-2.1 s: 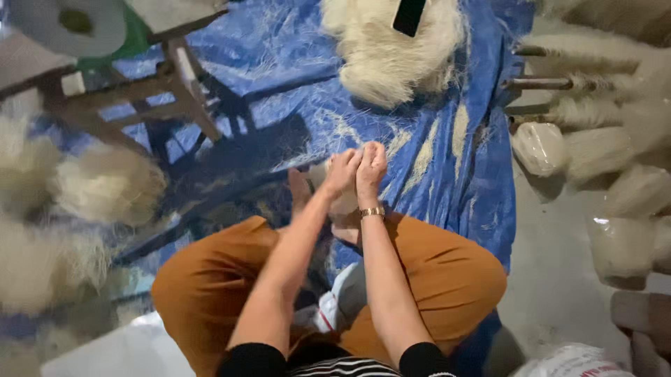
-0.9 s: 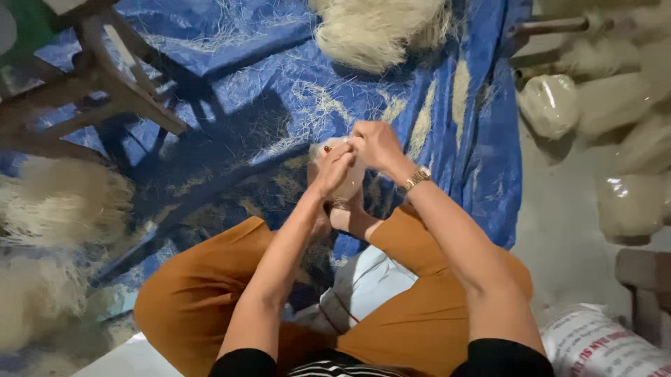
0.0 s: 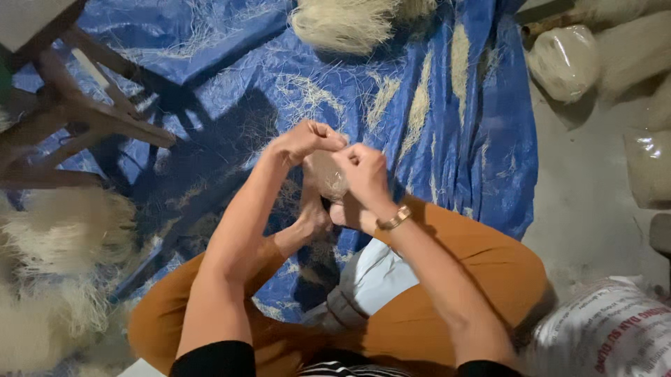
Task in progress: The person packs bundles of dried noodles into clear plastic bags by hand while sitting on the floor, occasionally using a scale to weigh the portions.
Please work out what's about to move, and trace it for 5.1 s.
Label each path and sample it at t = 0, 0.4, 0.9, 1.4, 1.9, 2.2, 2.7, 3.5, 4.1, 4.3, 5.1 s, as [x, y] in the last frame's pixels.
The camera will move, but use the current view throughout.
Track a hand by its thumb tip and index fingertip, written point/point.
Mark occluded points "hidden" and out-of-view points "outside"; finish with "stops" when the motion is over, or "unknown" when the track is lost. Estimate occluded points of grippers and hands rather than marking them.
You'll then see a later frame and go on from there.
left hand: [345, 152]/[341, 147] [337, 162]/[337, 147] [326, 149]/[349, 149] [323, 152]/[332, 150] [348, 157]/[341, 143] [343, 159]/[332, 141] [345, 164]/[338, 145] [337, 151]/[334, 153] [338, 148]/[324, 156] [328, 152]/[325, 160] [332, 173]/[331, 190]
right hand: [334, 161]/[339, 162] [343, 164]/[338, 134] [335, 152]/[343, 130] [334, 156]/[341, 141] [344, 156]/[342, 124] [343, 171]/[345, 131] [340, 164]/[342, 136] [347, 148]/[342, 137] [339, 149]/[337, 144] [344, 142]/[341, 147] [345, 142]/[338, 127]

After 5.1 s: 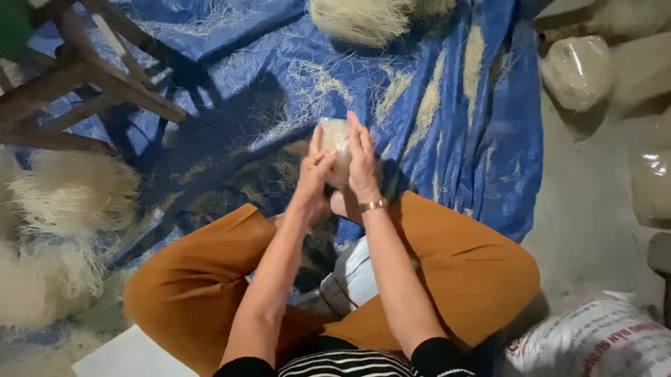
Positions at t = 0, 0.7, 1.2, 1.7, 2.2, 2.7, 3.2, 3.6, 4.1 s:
noodle bundle in clear plastic bag: [335, 152] [329, 149] [315, 135] [318, 195] [326, 164] [320, 156] [330, 160] [333, 155] [326, 158]
left hand: [338, 159]/[335, 177] [341, 162]/[341, 165] [293, 105]/[294, 116] [320, 180]/[310, 196] [331, 143]/[322, 152] [336, 146]/[326, 148] [346, 152]/[342, 148] [345, 147]/[339, 144] [351, 139]/[351, 140]
right hand: [354, 129]/[348, 114] [352, 123]/[348, 129] [328, 107]/[328, 113] [349, 181]/[347, 198] [357, 142]/[357, 150] [331, 159]/[322, 162] [337, 149]/[345, 146] [361, 153]/[363, 145] [346, 146]/[344, 146]

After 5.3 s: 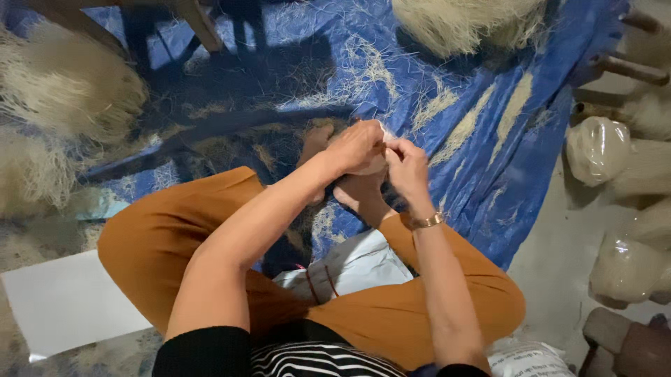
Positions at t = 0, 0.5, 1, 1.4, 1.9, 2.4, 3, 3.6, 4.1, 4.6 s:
left hand: [382, 153]/[378, 154] [375, 163]/[373, 166] [380, 167]/[378, 165] [376, 179]/[376, 169] [375, 169]/[371, 171] [371, 177]/[366, 171] [370, 151]/[360, 154] [367, 155]/[355, 159] [366, 159]/[354, 159] [349, 139]/[346, 132]
right hand: [388, 154]/[384, 149] [384, 161]/[380, 160] [383, 162]/[384, 155] [378, 166]/[376, 165] [380, 168]/[378, 165] [377, 161]/[372, 162] [373, 154]/[374, 156] [374, 156]/[378, 159] [376, 160]/[386, 164] [363, 166]/[379, 151]

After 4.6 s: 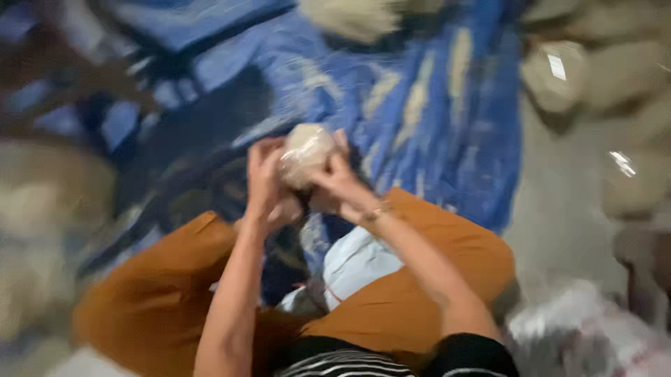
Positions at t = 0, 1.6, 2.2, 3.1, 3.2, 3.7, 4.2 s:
empty clear plastic bag: hidden hidden hidden outside [50, 373] [210, 213] [312, 133]
left hand: [284, 156]/[280, 150] [238, 251]/[201, 238] [2, 372]/outside outside outside [149, 176]/[190, 175] [162, 150]/[228, 133]
right hand: [308, 175]/[322, 155] [380, 197]/[373, 179] [294, 213]/[308, 182] [413, 184]/[404, 157] [384, 169]/[376, 145] [266, 142]/[223, 144] [389, 121]/[411, 109]

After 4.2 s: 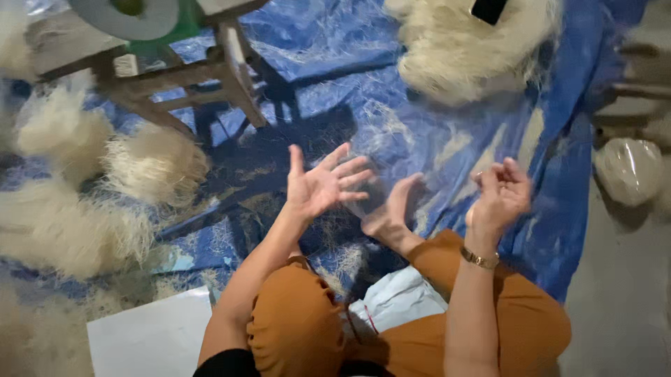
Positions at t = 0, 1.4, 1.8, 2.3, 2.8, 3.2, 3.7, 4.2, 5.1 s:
empty clear plastic bag: [404, 168] [325, 177] [354, 200] [357, 191] [381, 202] [430, 207] [388, 164] [385, 200] [327, 176]
left hand: [293, 150]/[349, 149] [352, 214]/[341, 161] [346, 206]/[346, 206] [334, 201]/[331, 202] [382, 188]/[377, 189] [400, 185]/[394, 186] [448, 200]/[427, 192] [416, 176]/[415, 165] [354, 173]/[362, 162]
right hand: [480, 172]/[505, 166] [370, 196]/[364, 197] [379, 203]/[375, 201] [381, 203]/[379, 205] [427, 205]/[425, 205] [427, 204]/[428, 207] [421, 195]/[427, 201] [425, 187]/[426, 184] [384, 201]/[399, 176]

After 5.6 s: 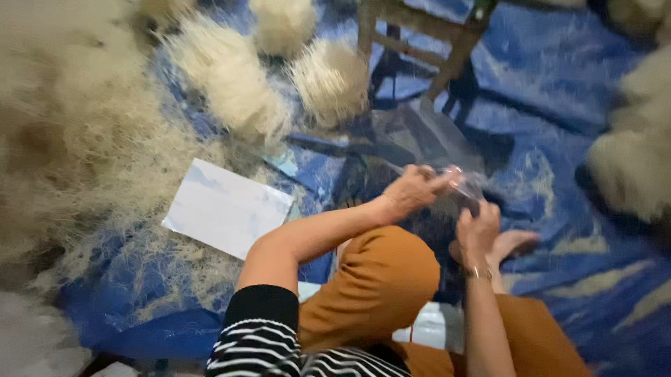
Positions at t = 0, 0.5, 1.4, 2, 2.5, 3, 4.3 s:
empty clear plastic bag: [425, 147] [422, 178] [444, 177] [436, 170] stops
round bundle of dried noodles: [330, 82] [330, 82] [330, 82] [330, 82] [333, 89] [339, 108] [537, 287]
left hand: [426, 186]/[460, 190] [433, 247]/[452, 226] [435, 224]/[453, 215] [306, 59]/[279, 78] [315, 63]/[305, 89] [328, 95]/[314, 104] [549, 287]/[502, 258]
right hand: [463, 218]/[475, 210] [451, 235]/[452, 227] [451, 235]/[453, 234] [412, 122]/[420, 116] [361, 68]/[375, 71] [361, 96]/[361, 92] [566, 313]/[561, 299]

